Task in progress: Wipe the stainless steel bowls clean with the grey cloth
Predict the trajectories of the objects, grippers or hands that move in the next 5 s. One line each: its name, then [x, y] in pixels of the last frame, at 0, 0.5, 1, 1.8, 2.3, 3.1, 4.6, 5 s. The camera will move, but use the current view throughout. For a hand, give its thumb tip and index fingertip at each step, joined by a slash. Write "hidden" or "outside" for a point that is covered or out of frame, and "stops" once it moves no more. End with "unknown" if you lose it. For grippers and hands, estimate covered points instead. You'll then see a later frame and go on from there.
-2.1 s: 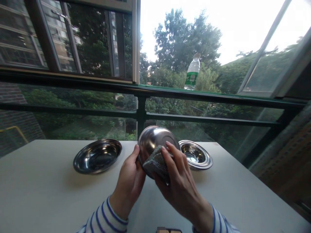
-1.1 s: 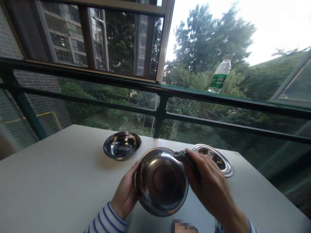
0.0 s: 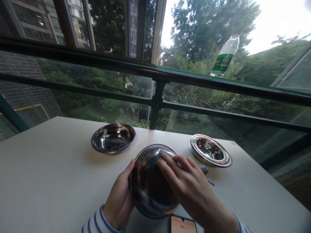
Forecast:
grey cloth: [192, 169] [187, 173] [186, 173] [185, 171] [179, 179] [183, 172] [180, 173] [178, 173]
right hand: [162, 179]/[155, 166] [155, 190]/[148, 177] [152, 193]/[144, 181] [154, 188]/[147, 173] [153, 194]/[144, 183] [154, 187]/[146, 178] [148, 192]/[141, 182] [145, 199]/[138, 188]

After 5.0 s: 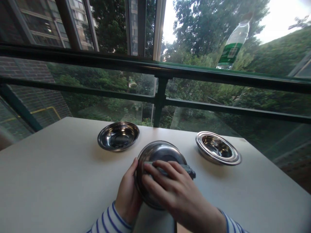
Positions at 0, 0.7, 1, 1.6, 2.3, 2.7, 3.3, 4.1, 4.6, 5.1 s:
stainless steel bowl: [161, 175] [156, 167] [152, 164] [154, 168] [150, 163] [146, 160] [151, 164] [143, 162] stops
grey cloth: [182, 170] [175, 176] [176, 176] [181, 178] [175, 176] [172, 178] [175, 181] [172, 164] [164, 179] [171, 159]
left hand: [141, 159]/[149, 156] [133, 156]/[142, 151] [130, 156]/[139, 151] [131, 157]/[140, 153] [128, 156]/[137, 149] [123, 156]/[133, 149] [127, 157]/[136, 149] [121, 157]/[128, 149] stops
right hand: [149, 195]/[143, 184] [148, 198]/[140, 189] [151, 195]/[141, 187] [151, 194]/[144, 183] [149, 197]/[140, 188] [148, 200]/[139, 192] [148, 198]/[139, 189] [161, 179]/[152, 170] [159, 186]/[150, 177] [167, 174]/[158, 165]

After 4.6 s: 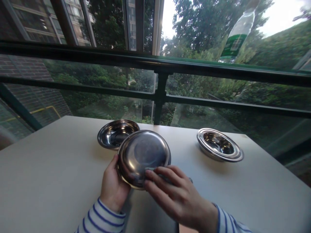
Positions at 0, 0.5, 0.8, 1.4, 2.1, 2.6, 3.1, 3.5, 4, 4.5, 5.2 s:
stainless steel bowl: [144, 159] [144, 158] [145, 159] [145, 159] [143, 157] [151, 163] [150, 163] [151, 163] [150, 163] [156, 168] [158, 170]
grey cloth: [165, 176] [172, 156] [174, 155] [172, 160] [169, 162] [171, 155] [171, 159] [170, 158] [173, 154] [178, 155] [190, 160]
left hand: [122, 154]/[129, 147] [122, 152]/[130, 145] [121, 153]/[128, 145] [122, 152]/[129, 144] [123, 152]/[130, 146] [127, 152]/[134, 146] [128, 152]/[135, 146] [128, 151]/[136, 145] [129, 152]/[136, 145] [136, 153]/[144, 147] [140, 155]/[148, 151]
right hand: [160, 183]/[151, 174] [168, 171]/[159, 162] [170, 168]/[161, 160] [171, 168]/[161, 161] [172, 168]/[161, 161] [176, 165]/[166, 155] [175, 165]/[165, 158] [174, 165]/[164, 158] [175, 162]/[167, 153] [172, 165]/[162, 157] [168, 168]/[159, 156]

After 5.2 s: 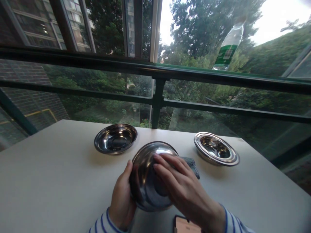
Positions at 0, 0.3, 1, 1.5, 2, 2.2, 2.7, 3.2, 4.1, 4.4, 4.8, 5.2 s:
stainless steel bowl: [155, 176] [156, 176] [156, 177] [158, 176] [156, 176] [156, 176] [158, 175] [158, 177] [152, 170] [146, 166] stops
grey cloth: [187, 166] [191, 165] [190, 164] [179, 171] [192, 163] [185, 166] [179, 171] [178, 172] [176, 177] [185, 172] [183, 175] [184, 176]
left hand: [137, 161]/[146, 156] [137, 161]/[145, 156] [139, 162]/[147, 155] [140, 162]/[149, 156] [138, 161]/[146, 155] [138, 162]/[146, 156] [139, 163]/[147, 158] [137, 161]/[146, 157] [133, 160]/[143, 154] [123, 157]/[132, 151] [127, 158]/[138, 153] [124, 159]/[134, 153]
right hand: [165, 173]/[156, 161] [164, 174]/[156, 159] [160, 179]/[151, 165] [153, 192]/[142, 179] [159, 180]/[150, 167] [158, 182]/[148, 169] [152, 192]/[141, 179] [148, 198]/[137, 184] [148, 203]/[138, 193] [157, 194]/[146, 184] [154, 198]/[144, 190] [156, 197]/[144, 188]

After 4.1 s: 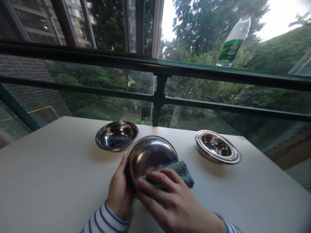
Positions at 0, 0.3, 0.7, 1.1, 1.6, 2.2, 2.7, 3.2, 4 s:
stainless steel bowl: [152, 166] [146, 162] [148, 164] [148, 163] [148, 164] [148, 165] [151, 167] [150, 166] [146, 164]
grey cloth: [177, 173] [186, 169] [184, 172] [185, 173] [181, 173] [182, 175] [184, 174] [178, 174] [185, 176]
left hand: [133, 156]/[144, 150] [124, 154]/[132, 147] [128, 154]/[138, 150] [125, 155]/[135, 150] [126, 155]/[137, 149] [126, 154]/[137, 149] [128, 156]/[138, 151] [127, 156]/[138, 152] [126, 156]/[136, 152]
right hand: [149, 198]/[139, 189] [158, 190]/[146, 180] [154, 193]/[144, 185] [156, 192]/[145, 184] [155, 196]/[146, 187] [155, 195]/[145, 185] [156, 195]/[146, 185] [152, 199]/[145, 185] [155, 194]/[148, 186]

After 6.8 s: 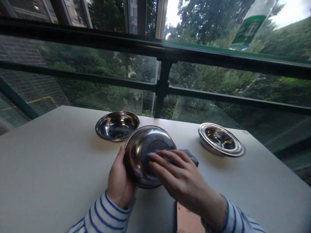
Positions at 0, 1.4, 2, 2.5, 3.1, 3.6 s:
stainless steel bowl: [151, 157] [153, 161] [152, 160] [151, 160] [155, 162] [158, 163]
grey cloth: [185, 158] [189, 161] [186, 157] [178, 149] [185, 152] [181, 161]
left hand: [129, 146]/[139, 142] [133, 148]/[143, 144] [131, 148]/[141, 144] [132, 148]/[141, 143] [137, 149]/[145, 144] [138, 149]/[148, 145]
right hand: [159, 176]/[149, 166] [164, 169]/[153, 158] [167, 164]/[158, 152] [167, 162]/[157, 150] [163, 165]/[153, 152] [158, 171]/[147, 156]

